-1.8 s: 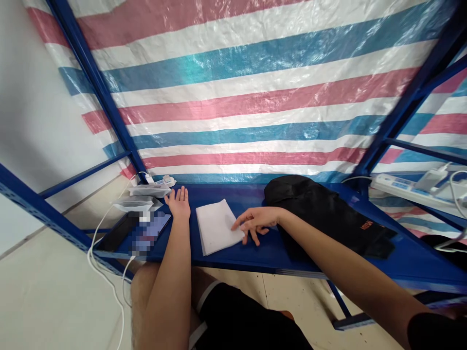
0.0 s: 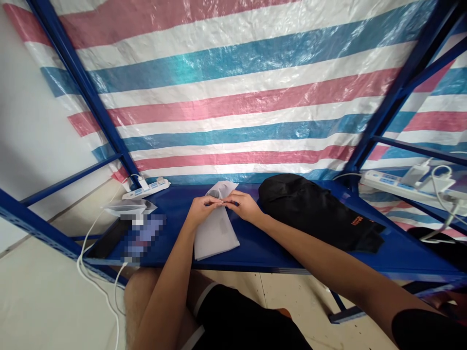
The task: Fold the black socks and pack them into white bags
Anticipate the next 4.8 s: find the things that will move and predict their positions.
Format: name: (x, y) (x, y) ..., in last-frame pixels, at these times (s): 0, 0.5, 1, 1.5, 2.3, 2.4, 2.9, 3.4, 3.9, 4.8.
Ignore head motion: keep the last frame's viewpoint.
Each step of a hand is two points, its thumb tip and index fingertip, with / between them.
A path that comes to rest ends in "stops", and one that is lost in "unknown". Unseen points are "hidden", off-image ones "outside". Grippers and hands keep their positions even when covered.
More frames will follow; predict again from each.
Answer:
translucent white bag: (221, 192) (222, 190) (219, 189) (220, 191) (230, 195) (229, 192) (212, 185) (217, 212) (213, 216) (222, 234)
black sock: hidden hidden (220, 193) (225, 192) (231, 195) (231, 192) (244, 188) (234, 201) (234, 202) (225, 192)
left hand: (221, 203)/(222, 202) (220, 202)/(221, 201) (204, 191)/(202, 190) (214, 196)/(216, 195) (215, 195)/(216, 197) (212, 192)/(213, 195) (195, 188)/(198, 192) (199, 186)/(208, 187) (201, 193)/(202, 190) (217, 191)/(212, 184)
right hand: (224, 204)/(221, 203) (226, 201)/(224, 200) (240, 192)/(239, 191) (234, 194)/(228, 189) (227, 201)/(224, 191) (228, 198)/(226, 192) (249, 185)/(239, 183) (237, 197)/(234, 194) (237, 199)/(231, 195) (240, 188)/(234, 187)

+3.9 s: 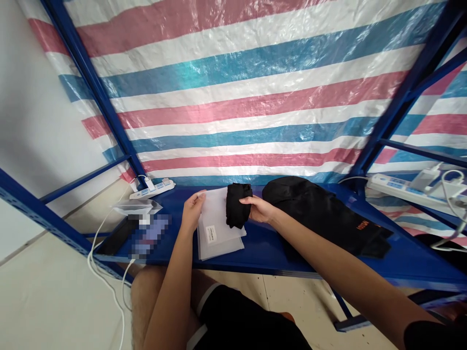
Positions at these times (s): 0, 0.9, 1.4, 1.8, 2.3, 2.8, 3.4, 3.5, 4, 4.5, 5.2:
translucent white bag: (217, 217) (223, 233) stops
black sock: (238, 204) (229, 194) (230, 192) (253, 191) (320, 210) (321, 211) stops
translucent white bag: (137, 207) (137, 207) (137, 207) (137, 207) (137, 207) (137, 207) (137, 207) (137, 207) (137, 207) (137, 207) (160, 190)
left hand: (205, 194)/(206, 192) (221, 193)/(216, 186) (223, 198)/(215, 185) (232, 205)/(226, 193) unknown
right hand: (240, 201)/(235, 197) (244, 190)/(238, 189) (246, 191)/(241, 186) (289, 169)/(289, 163) (295, 168)/(294, 168) (311, 195)/(312, 188) (314, 190)/(293, 183) (306, 192)/(289, 186) (282, 201)/(277, 186) (241, 212)/(231, 205) (230, 216)/(220, 210)

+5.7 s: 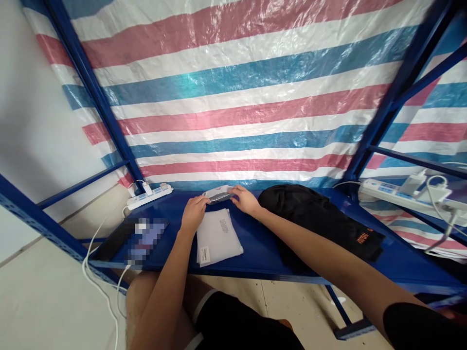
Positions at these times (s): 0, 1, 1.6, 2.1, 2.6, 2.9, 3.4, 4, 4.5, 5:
translucent white bag: (220, 193) (209, 199) (213, 197) (213, 198) (216, 198) (218, 194) (222, 195) (212, 193) (206, 184) (201, 195)
black sock: hidden hidden hidden (216, 201) (220, 199) (226, 194) (224, 194) (227, 195) (232, 189) (220, 198)
left hand: (203, 206)/(211, 204) (213, 205)/(215, 203) (198, 201)/(201, 199) (206, 204)/(212, 199) (203, 202)/(209, 199) (208, 200)/(200, 188) (210, 201)/(212, 202) (199, 197)/(201, 196) (202, 198)/(202, 194) (197, 196)/(196, 187)
right hand: (232, 198)/(228, 193) (222, 205)/(220, 205) (234, 196)/(229, 194) (226, 202)/(216, 198) (227, 205)/(221, 193) (224, 199)/(226, 186) (221, 205)/(216, 198) (226, 199)/(224, 197) (234, 190)/(226, 189) (222, 210)/(221, 199)

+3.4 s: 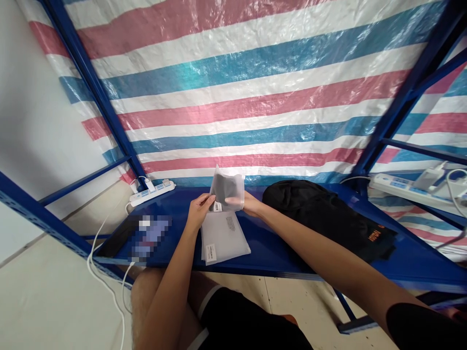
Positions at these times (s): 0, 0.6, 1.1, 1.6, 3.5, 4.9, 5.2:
translucent white bag: (228, 191) (215, 189) (208, 180) (203, 191) (218, 175) (219, 172) (211, 177)
black sock: (229, 190) (232, 190) (237, 184) (225, 194) (241, 181) (240, 176) (240, 177)
left hand: (215, 197)/(217, 198) (203, 193)/(205, 192) (206, 194)/(205, 189) (201, 192)/(200, 183) unknown
right hand: (226, 201)/(221, 193) (231, 195)/(228, 193) (240, 185)/(231, 184) (227, 206)/(226, 195) (240, 187)/(240, 181) (239, 183)/(238, 175) (243, 187)/(239, 174)

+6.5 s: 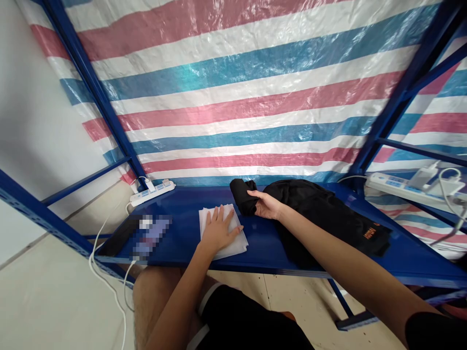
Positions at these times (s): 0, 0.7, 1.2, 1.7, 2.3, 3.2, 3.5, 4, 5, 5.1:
translucent white bag: (223, 230) (225, 229) (225, 229) (225, 229) (227, 221) (225, 195) stops
black sock: (244, 195) (232, 194) (238, 190) (351, 208) (328, 218) (331, 215) stops
stack of white bags: (223, 236) (223, 236) (223, 236) (223, 236) (229, 224) (225, 195) stops
left hand: (242, 227)/(233, 209) (225, 199)/(220, 188) (230, 206)/(218, 187) (380, 265)/(360, 241) (227, 223)/(221, 215) (219, 192)/(217, 193) (218, 192)/(213, 186) (212, 193)/(214, 194) stops
right hand: (247, 193)/(244, 196) (243, 190)/(245, 188) (251, 182)/(252, 180) (307, 169)/(310, 174) (318, 190)/(317, 187) (233, 183)/(235, 181) (233, 189)/(231, 181) (235, 189)/(232, 191) (229, 194)/(227, 187) (228, 196)/(226, 190)

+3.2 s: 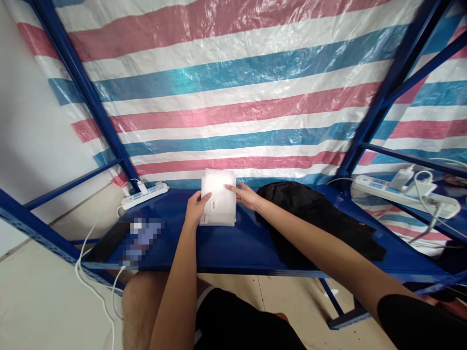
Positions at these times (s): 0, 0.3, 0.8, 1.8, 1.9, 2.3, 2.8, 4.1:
left hand: (212, 195)/(211, 195) (211, 194)/(207, 188) (206, 195)/(207, 196) (206, 194)/(205, 191) (206, 194)/(206, 193) (204, 194)/(202, 190) (204, 195)/(201, 190) unknown
right hand: (226, 185)/(228, 183) (226, 191)/(224, 183) (228, 191)/(226, 193) (222, 196)/(221, 189) (222, 198)/(220, 192) (221, 202)/(220, 194) (220, 206)/(219, 198) (223, 198)/(224, 198)

